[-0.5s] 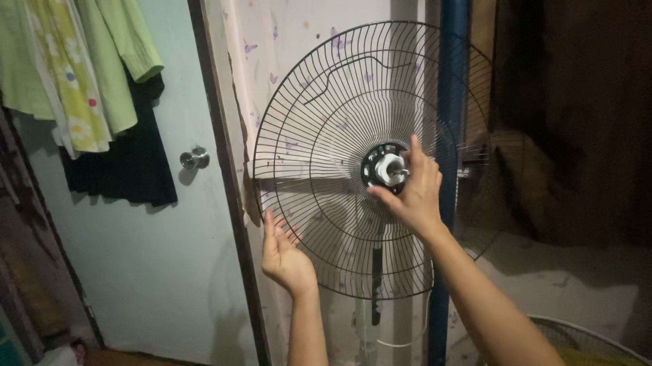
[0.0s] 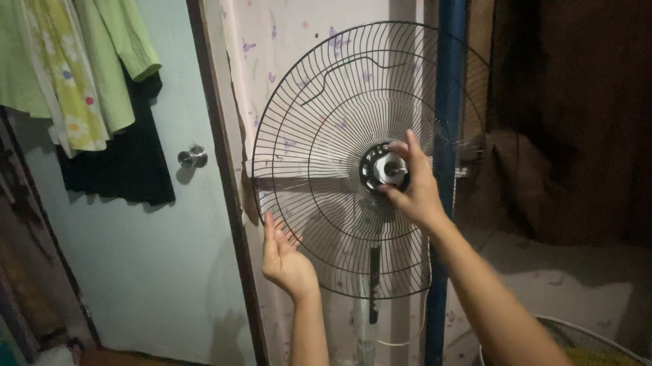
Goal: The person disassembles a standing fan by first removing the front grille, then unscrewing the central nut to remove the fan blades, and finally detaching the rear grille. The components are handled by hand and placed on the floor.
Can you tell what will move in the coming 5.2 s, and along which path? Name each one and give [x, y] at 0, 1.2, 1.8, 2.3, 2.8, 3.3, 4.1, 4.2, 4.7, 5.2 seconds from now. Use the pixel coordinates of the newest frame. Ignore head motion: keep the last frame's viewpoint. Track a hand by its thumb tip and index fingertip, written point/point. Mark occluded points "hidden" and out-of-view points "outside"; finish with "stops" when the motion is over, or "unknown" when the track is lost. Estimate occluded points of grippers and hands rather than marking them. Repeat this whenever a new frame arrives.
left hand: [277, 232]/[268, 212] [285, 240]/[275, 222] [285, 243]/[273, 226] [287, 245]/[274, 228] [288, 245]/[276, 228] [285, 242]/[273, 224] stops
right hand: [380, 188]/[413, 130] [379, 183]/[410, 134] [378, 190]/[405, 132] [383, 184]/[409, 129] [375, 178]/[415, 128] [386, 187]/[402, 133] [364, 189]/[417, 132] [368, 183]/[421, 132] [369, 187]/[411, 141] [386, 189]/[401, 134]

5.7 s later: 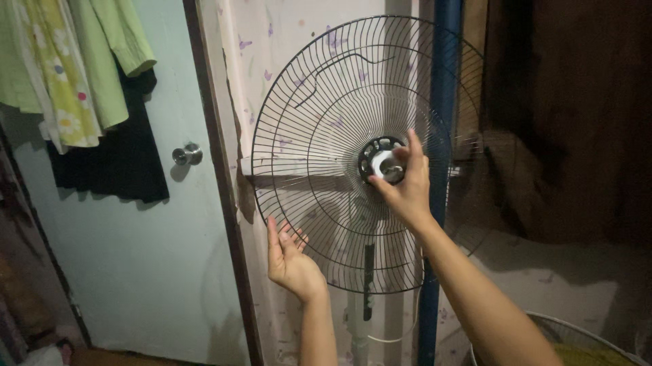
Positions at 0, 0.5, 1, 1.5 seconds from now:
right hand: [372, 178]/[413, 130] [368, 183]/[423, 134] [386, 188]/[404, 133] [376, 181]/[407, 132]

